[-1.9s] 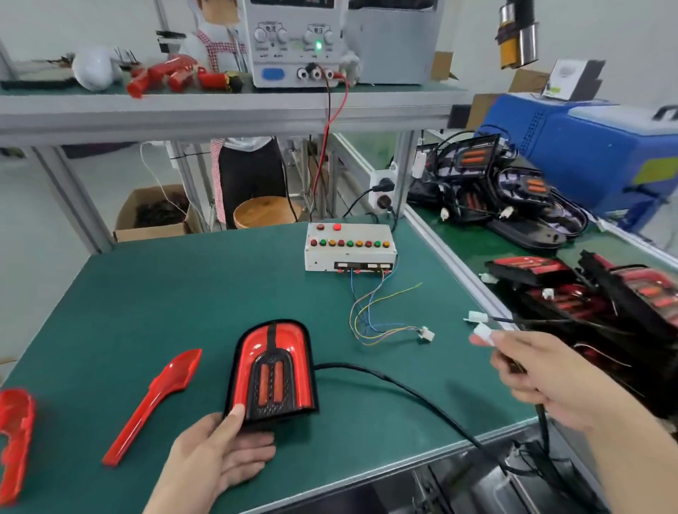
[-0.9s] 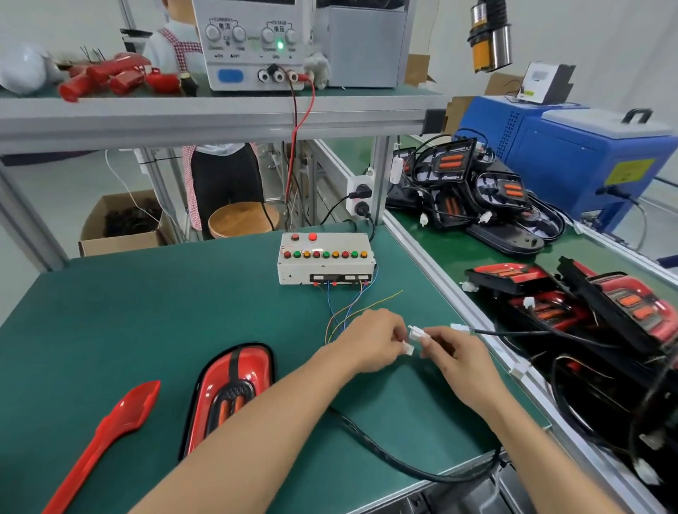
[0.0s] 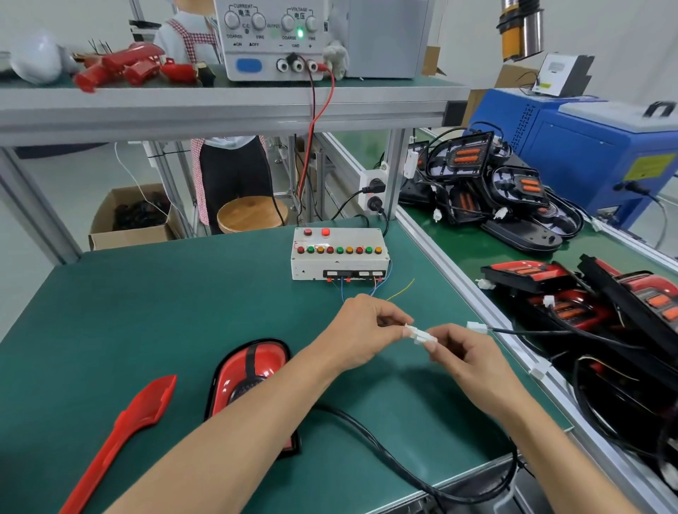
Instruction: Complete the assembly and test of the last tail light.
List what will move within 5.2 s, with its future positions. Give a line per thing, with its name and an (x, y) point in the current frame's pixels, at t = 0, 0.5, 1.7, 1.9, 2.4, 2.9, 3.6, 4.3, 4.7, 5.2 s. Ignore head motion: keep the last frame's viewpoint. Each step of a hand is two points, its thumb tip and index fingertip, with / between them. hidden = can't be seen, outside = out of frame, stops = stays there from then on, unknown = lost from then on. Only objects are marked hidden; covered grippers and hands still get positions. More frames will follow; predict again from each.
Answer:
red and black tail light: (248, 382) (248, 382) (248, 382) (248, 382) (248, 382) (248, 382) (248, 382) (236, 405) stops
black tail light cable with white plug: (425, 337) (423, 343) (414, 359) (415, 361) (438, 371) stops
colored test wires with white connector: (412, 333) (411, 338) (405, 355) (407, 358) (429, 365) stops
left hand: (408, 330)/(411, 324) (398, 336)/(411, 329) (401, 357)/(403, 352) (403, 361)/(403, 355) (408, 380)/(406, 346) (346, 325)/(347, 308) (298, 279)/(299, 260) (294, 270)/(301, 257) (297, 272)/(304, 251) (293, 273)/(306, 251)
right hand: (425, 343)/(424, 347) (420, 350)/(418, 342) (413, 365)/(418, 373) (414, 369)/(420, 375) (405, 322)/(391, 292) (463, 319)/(452, 314) (306, 377)/(305, 407) (297, 378)/(283, 387) stops

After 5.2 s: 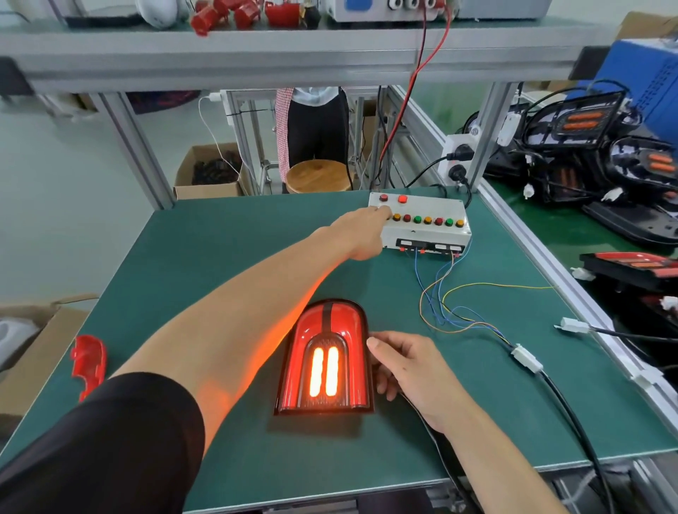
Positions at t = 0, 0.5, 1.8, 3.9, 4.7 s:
red and black tail light: (325, 358) (327, 358) (330, 361) (325, 375) (325, 375)
left hand: (369, 238)/(383, 217) (369, 242)/(391, 213) (414, 237)/(445, 214) (473, 293)/(477, 285) (514, 360)/(510, 348)
right hand: (370, 343)/(355, 347) (370, 343)/(354, 344) (371, 343)/(354, 343) (405, 344)/(398, 346) (523, 373)/(541, 384)

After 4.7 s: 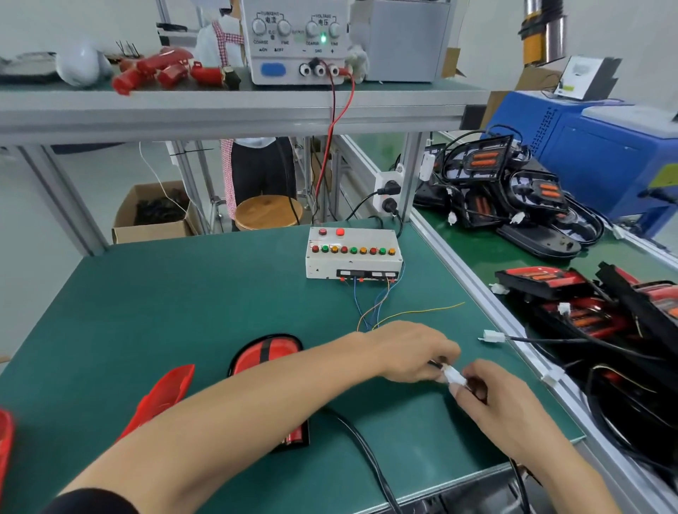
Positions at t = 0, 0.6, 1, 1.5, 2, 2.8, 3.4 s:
red and black tail light: (270, 376) (270, 376) (270, 376) (270, 376) (183, 452) (420, 380) (502, 332)
black tail light cable with white plug: (457, 378) (456, 390) (425, 373) (249, 311) (335, 340) (483, 447) (561, 362)
colored test wires with white connector: (447, 371) (422, 369) stops
left hand: (442, 375)/(439, 364) (417, 375)/(418, 367) (394, 354)/(401, 334) (125, 408)/(199, 428) (168, 422)/(209, 420) (385, 390)/(383, 375) (490, 337)/(466, 355)
right hand: (451, 386)/(466, 394) (449, 404)/(458, 411) (424, 397)/(422, 387) (214, 324)/(253, 342) (311, 327)/(303, 327) (429, 425)/(440, 378) (527, 342)/(527, 328)

